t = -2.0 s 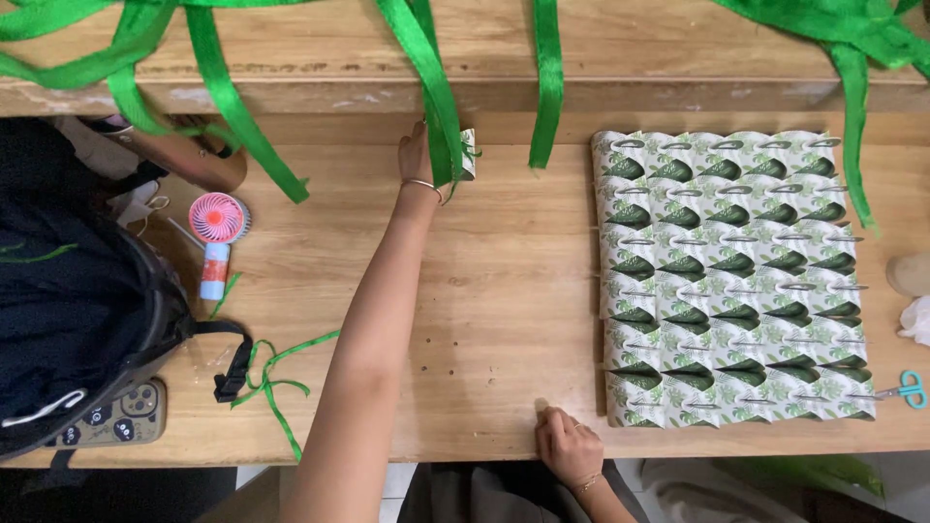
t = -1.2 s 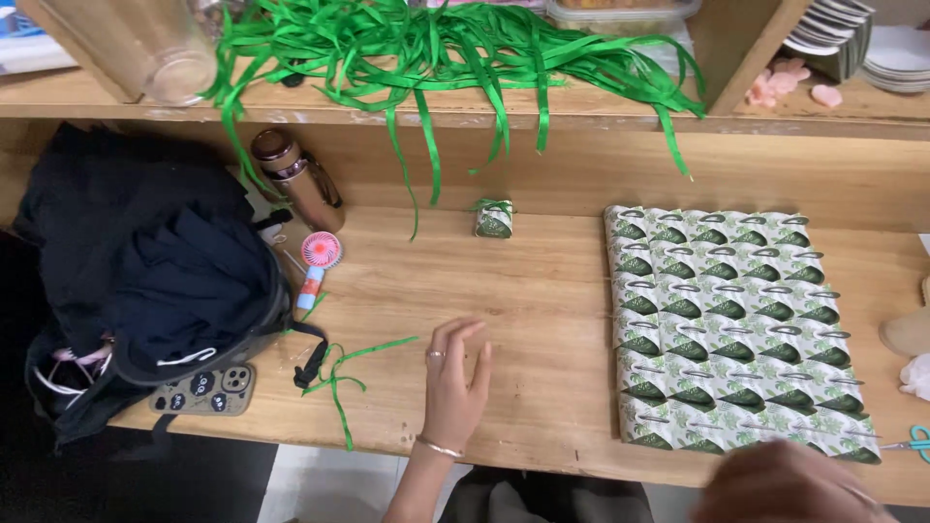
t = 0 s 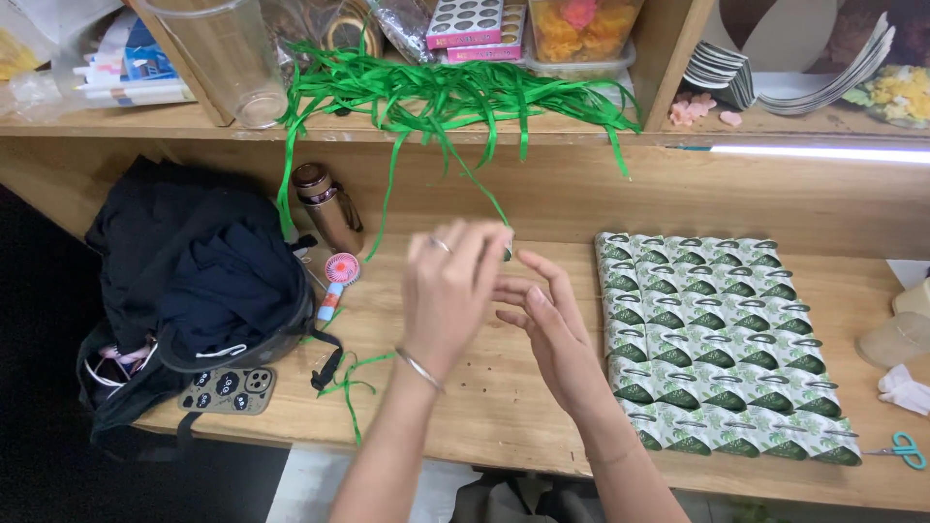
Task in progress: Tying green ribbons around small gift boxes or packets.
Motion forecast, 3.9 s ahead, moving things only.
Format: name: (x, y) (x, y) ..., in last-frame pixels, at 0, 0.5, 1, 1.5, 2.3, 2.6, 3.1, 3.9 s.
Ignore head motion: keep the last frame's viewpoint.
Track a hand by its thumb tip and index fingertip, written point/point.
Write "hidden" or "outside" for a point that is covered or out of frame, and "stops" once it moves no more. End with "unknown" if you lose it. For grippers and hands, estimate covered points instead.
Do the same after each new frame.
small leaf-patterned gift box: (644, 429) (644, 429) (644, 429) (644, 429) (644, 429) (644, 429) (644, 429) (669, 458)
green satin ribbon: (482, 192) (521, 247) (577, 389) (588, 438) (576, 460) outside (612, 515) outside
tangled bunch of green ribbons: (429, 102) (429, 102) (421, 142) (423, 35) hidden hidden hidden hidden
left hand: (499, 236)/(492, 236) (454, 270)/(434, 245) (437, 142)/(436, 149) (423, 1)/(411, 15) (585, 343)/(587, 328) (572, 502)/(594, 497) (567, 511)/(559, 514) (663, 467)/(661, 456)
right hand: (528, 297)/(515, 266) (524, 266)/(502, 245) (601, 430)/(580, 423) (606, 467)/(590, 451) (595, 482)/(581, 481) (583, 505)/(571, 502) (623, 507)/(601, 495) (822, 522)/(820, 518)

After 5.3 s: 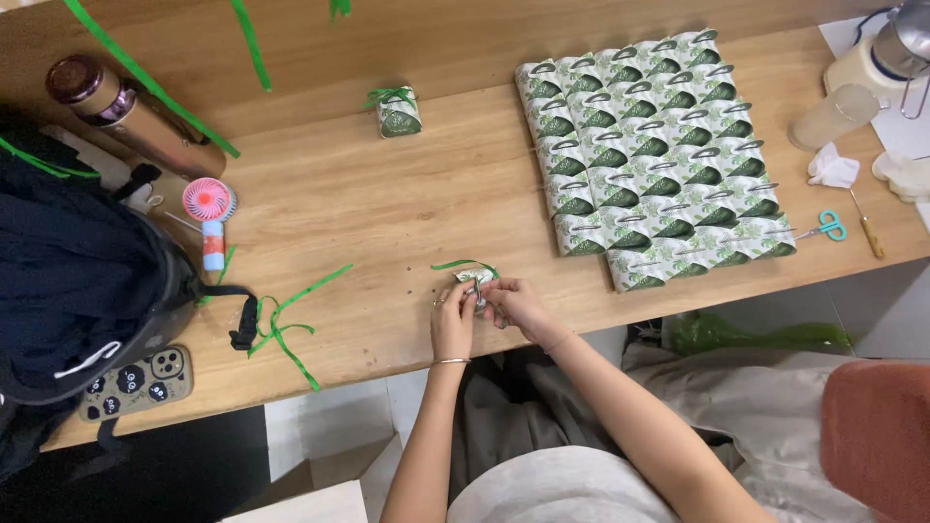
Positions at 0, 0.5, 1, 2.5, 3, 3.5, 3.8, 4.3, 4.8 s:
small leaf-patterned gift box: (474, 289) (471, 299) (466, 305) (514, 322) stops
green satin ribbon: (477, 264) (463, 294) (469, 298) (514, 288) (513, 290) (506, 286) (506, 297) stops
left hand: (474, 296)/(472, 281) (411, 290)/(407, 294) (448, 275)/(430, 260) (516, 270)/(507, 268) (517, 282)/(503, 258) (506, 274)/(485, 257) (508, 284)/(488, 264) (496, 272)/(483, 255) (480, 277)/(464, 263)
right hand: (486, 292)/(479, 291) (509, 296)/(511, 291) (513, 299)/(501, 295) (524, 276)/(515, 274) (519, 269)/(521, 281) (520, 274)/(523, 265) (517, 288)/(512, 279) (532, 277)/(530, 269) (544, 296)/(547, 298)

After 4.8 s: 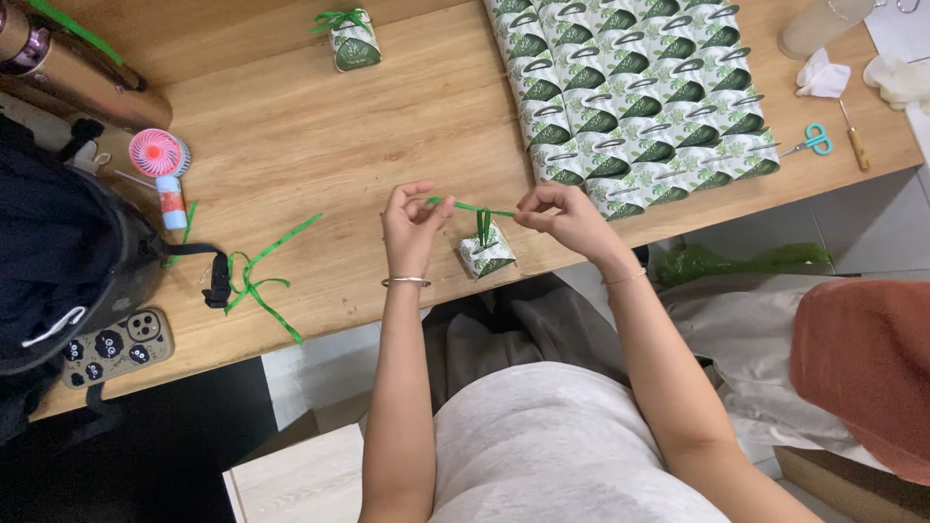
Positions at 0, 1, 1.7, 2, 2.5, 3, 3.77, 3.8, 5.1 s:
small leaf-patterned gift box: (485, 253) (483, 225) (481, 231) (480, 236) (477, 232) (479, 243) (486, 246) (487, 245) (489, 252)
left hand: (450, 203)/(432, 189) (381, 227)/(368, 227) (475, 229)/(478, 220) (468, 232)/(475, 225) (463, 231)/(467, 225) (458, 230)/(459, 239) (475, 227)/(474, 219) (475, 226)/(473, 219) (483, 231)/(477, 227)
right hand: (519, 219)/(522, 221) (578, 216)/(593, 220) (486, 235)/(486, 220) (490, 231)/(495, 229) (497, 225)/(501, 226) (504, 234)/(505, 240) (495, 224)/(486, 215) (495, 223)/(486, 215) (487, 230)/(483, 229)

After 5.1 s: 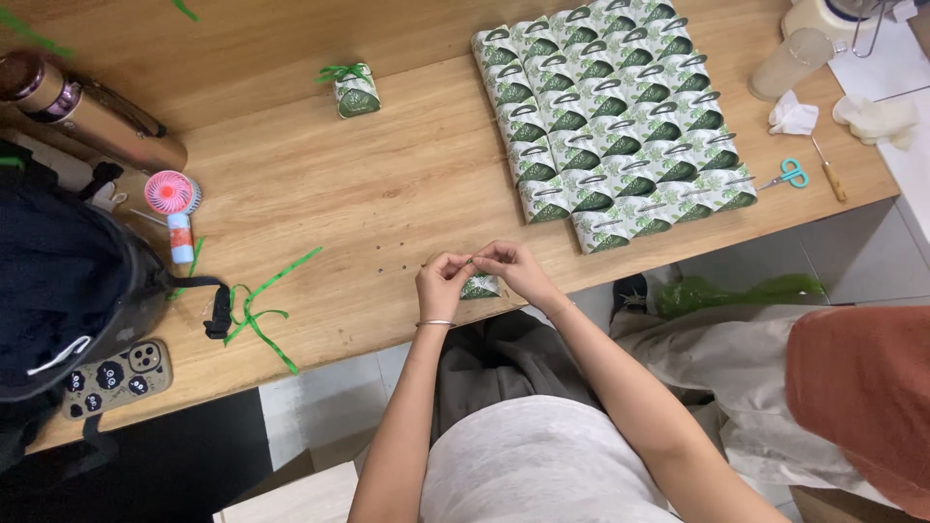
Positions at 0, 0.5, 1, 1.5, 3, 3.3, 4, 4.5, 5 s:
left hand: (474, 263)/(469, 260) (472, 266)/(467, 264) (473, 268)/(470, 263) (474, 270)/(467, 265) (491, 278)/(497, 282) (505, 283)/(510, 286) (512, 287)/(515, 290) (513, 290)/(518, 293) (490, 313)/(491, 321)
right hand: (478, 263)/(474, 261) (481, 255)/(478, 259) (482, 253)/(480, 256) (484, 258)/(479, 258) (476, 267)/(479, 269) (467, 263)/(473, 265) (456, 266)/(452, 262) (452, 269)/(449, 266) (479, 247)/(480, 243)

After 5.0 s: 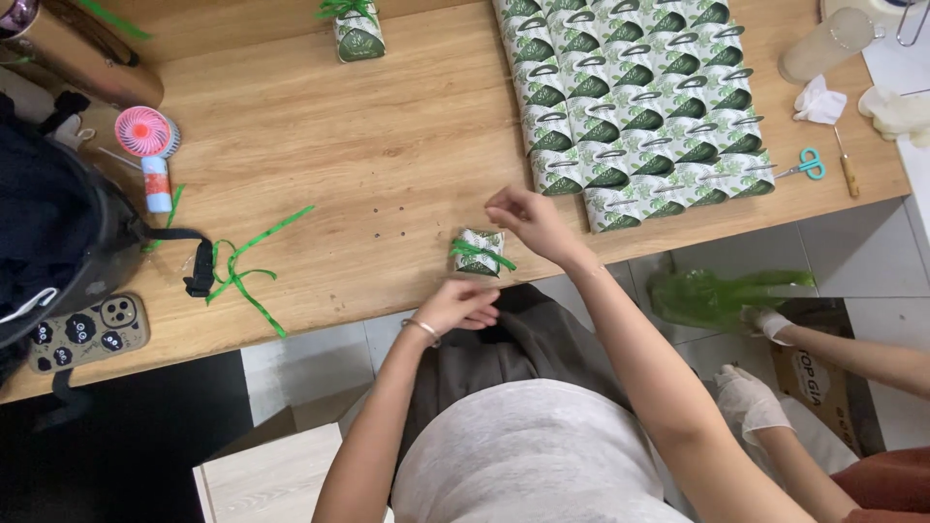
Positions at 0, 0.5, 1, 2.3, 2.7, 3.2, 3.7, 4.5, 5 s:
small leaf-patterned gift box: (478, 253) (481, 249) (482, 251) (479, 246) (441, 80) (427, 40) (417, 9) stops
green satin ribbon: (478, 251) (481, 249) (482, 248) (473, 240) (439, 77) (427, 32) outside stops
left hand: (492, 289)/(491, 296) (469, 249)/(457, 238) (475, 255)/(461, 230) (426, 260)/(434, 263) (443, 249)/(443, 264) (446, 262)/(447, 278) (461, 276)/(457, 267) (602, 93)/(581, 47) (490, 299)/(473, 286)
right hand: (487, 220)/(487, 216) (506, 255)/(507, 249) (506, 245)/(507, 233) (491, 243)/(490, 234) (463, 98)/(461, 85) (433, 45)/(439, 26) (472, 280)/(465, 254) (808, 16)/outside (590, 169)/(591, 148)

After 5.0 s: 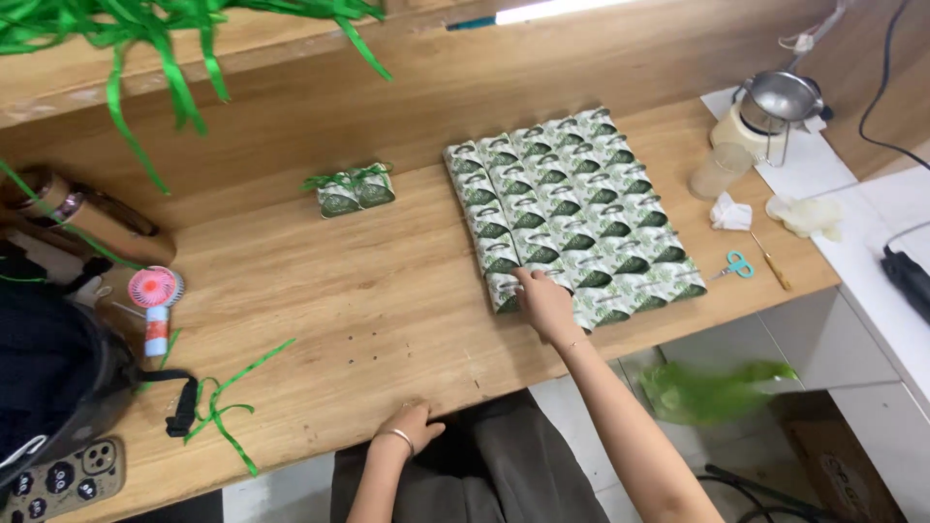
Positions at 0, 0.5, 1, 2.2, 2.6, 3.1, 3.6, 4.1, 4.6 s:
small leaf-patterned gift box: (507, 292) (461, 310) (421, 325) (319, 365) (319, 365) (319, 365) (374, 342) (380, 328) (390, 334)
green satin ribbon: (122, 116) (122, 116) (122, 116) (249, 442) (384, 412) (427, 407) (476, 349) (440, 362) (449, 365)
left hand: (443, 426)/(428, 414) (419, 425)/(402, 409) (158, 132)/(137, 136) (259, 435)/(256, 428) (376, 399)/(373, 393) (414, 394)/(417, 381) (426, 328)/(418, 328) (424, 342)/(424, 339) (433, 344)/(425, 337)
right hand: (516, 293)/(514, 276) (469, 305)/(469, 299) (431, 332)/(422, 301) (209, 205)/(161, 156) (377, 368)/(361, 375) (441, 398)/(438, 399) (474, 330)/(480, 334) (437, 346)/(432, 347) (443, 345)/(441, 345)

